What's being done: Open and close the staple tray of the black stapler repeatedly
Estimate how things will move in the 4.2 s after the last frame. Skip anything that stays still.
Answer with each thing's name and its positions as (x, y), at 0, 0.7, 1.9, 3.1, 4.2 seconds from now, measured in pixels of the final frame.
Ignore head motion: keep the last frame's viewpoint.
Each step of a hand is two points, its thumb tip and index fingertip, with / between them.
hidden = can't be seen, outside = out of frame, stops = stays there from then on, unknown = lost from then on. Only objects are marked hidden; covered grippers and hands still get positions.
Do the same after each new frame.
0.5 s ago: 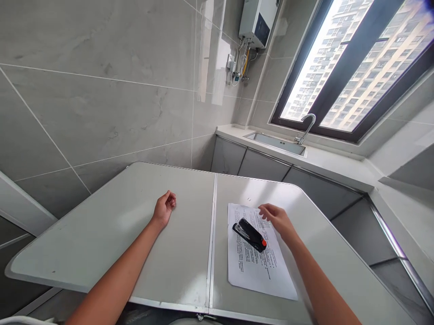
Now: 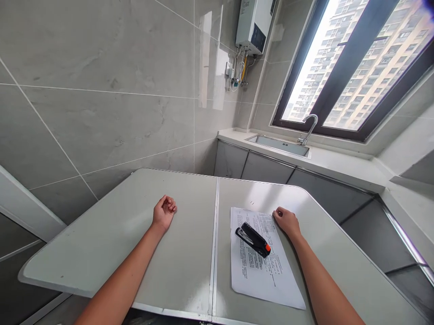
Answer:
white printed paper sheets: (261, 257) (261, 257) (261, 257) (255, 267) (240, 264)
left hand: (168, 195)/(167, 204) (164, 195)/(165, 202) (174, 199)/(174, 201) (177, 200)/(175, 203) (179, 200)/(178, 204)
right hand: (274, 213)/(276, 217) (275, 213)/(276, 217) (258, 214)/(264, 221) (226, 222)/(222, 212) (210, 228)/(202, 217)

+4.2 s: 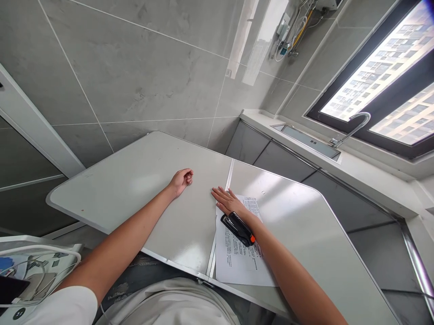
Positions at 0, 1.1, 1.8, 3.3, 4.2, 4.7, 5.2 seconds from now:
white printed paper sheets: (241, 242) (187, 220) stops
small strip of metal staples: (262, 194) (262, 194) (264, 189) (203, 164) stops
left hand: (192, 171)/(190, 174) (183, 165)/(183, 169) (185, 166)/(183, 170) (185, 167)/(185, 172) (190, 168)/(189, 174) (195, 173)/(193, 178) (199, 183)/(205, 182)
right hand: (218, 204)/(211, 192) (185, 181)/(185, 172) (263, 190)/(264, 189) (260, 196)/(261, 201) (268, 199)/(269, 207) (269, 198)/(268, 202) (261, 202)/(258, 201)

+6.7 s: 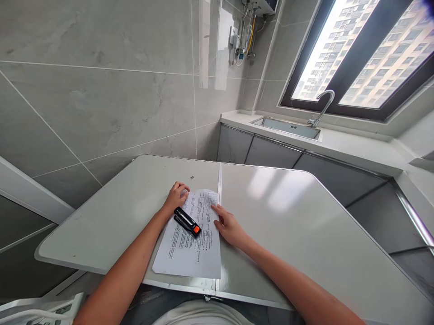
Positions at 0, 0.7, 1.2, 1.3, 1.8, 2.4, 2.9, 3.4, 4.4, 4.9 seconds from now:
black stapler with orange button: (187, 222) (187, 222) (211, 217) (211, 216) (215, 212) (215, 212) (215, 213) (219, 210) (216, 216) (211, 214)
white printed paper sheets: (192, 234) (219, 227) stops
left hand: (187, 192)/(190, 191) (196, 205)/(200, 205) (203, 217)/(203, 210) (203, 217)/(202, 211) (202, 218)/(202, 211) (202, 217)/(199, 213) (202, 218)/(198, 213) (201, 221)/(206, 196) (191, 188)/(192, 185) (204, 216)/(211, 206)
right hand: (217, 223)/(208, 207) (240, 218)/(232, 205) (216, 220)/(217, 209) (212, 227)/(212, 215) (220, 216)/(217, 208) (231, 210)/(242, 220) (228, 208)/(226, 212) (222, 215)/(219, 207) (219, 220)/(218, 213) (214, 224)/(202, 216)

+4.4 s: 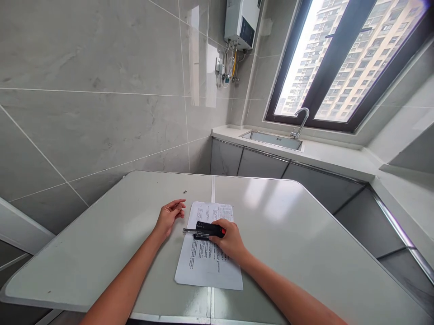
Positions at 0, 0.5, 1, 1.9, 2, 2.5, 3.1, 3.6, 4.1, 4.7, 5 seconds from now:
left hand: (183, 203)/(185, 200) (197, 233)/(204, 221) (194, 243)/(205, 225) (183, 206)/(186, 202) (181, 209)/(184, 205) (178, 211)/(183, 206) (183, 208)/(185, 210) (195, 228)/(198, 228) (195, 230)/(198, 229) (195, 231)/(197, 229) (192, 232)/(196, 232)
right hand: (212, 236)/(211, 228) (206, 241)/(195, 232) (214, 235)/(206, 235) (252, 208)/(243, 200) (251, 207)/(243, 200) (241, 206)/(236, 203) (213, 235)/(207, 222) stops

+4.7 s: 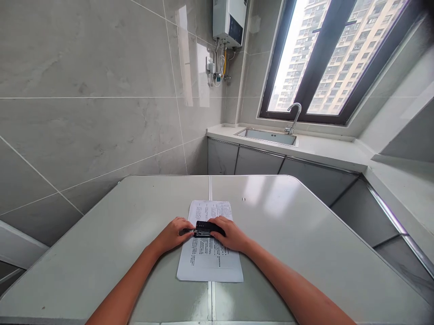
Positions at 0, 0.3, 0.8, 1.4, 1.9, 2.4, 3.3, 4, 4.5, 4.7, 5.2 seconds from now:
black stapler with orange button: (209, 229) (209, 230) (207, 233) (210, 230) (246, 208) (241, 212) (238, 212) (235, 213) (242, 208) (247, 206) (204, 224)
left hand: (193, 234)/(195, 232) (189, 235)/(194, 235) (190, 233)/(191, 232) (194, 230)/(195, 227) (195, 234)/(200, 221) (196, 235)/(200, 223) (195, 236)/(200, 223) (195, 236)/(200, 223) (195, 236)/(199, 223) (195, 236)/(199, 222) (188, 222)/(192, 220)
right hand: (212, 233)/(207, 224) (213, 233)/(207, 225) (212, 233)/(206, 227) (214, 230)/(209, 222) (249, 209)/(244, 202) (241, 213)/(233, 204) (241, 213)/(231, 206) (243, 217)/(228, 210) (248, 210)/(240, 201) (252, 209)/(248, 203) (207, 230)/(205, 225)

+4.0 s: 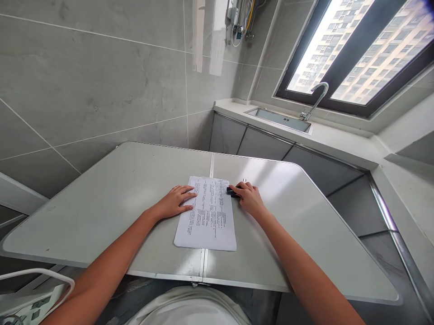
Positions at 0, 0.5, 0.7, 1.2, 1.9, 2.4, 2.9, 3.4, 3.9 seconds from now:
black stapler with orange button: (233, 191) (241, 187) (246, 186) (202, 197) (244, 210) (247, 212) stops
white printed paper sheets: (207, 213) (207, 213) (207, 213) (207, 213) (252, 227) stops
left hand: (193, 207)/(198, 196) (193, 207)/(198, 195) (193, 206)/(198, 194) (187, 193)/(191, 191) (185, 188)/(187, 187) (164, 180)/(163, 178) stops
right hand: (242, 195)/(228, 187) (248, 190)/(241, 180) (252, 189)/(249, 183) (205, 203)/(204, 198) (246, 213)/(246, 206) (269, 190)/(273, 196) (268, 191)/(273, 197) (260, 188)/(260, 191) (241, 178)/(238, 179)

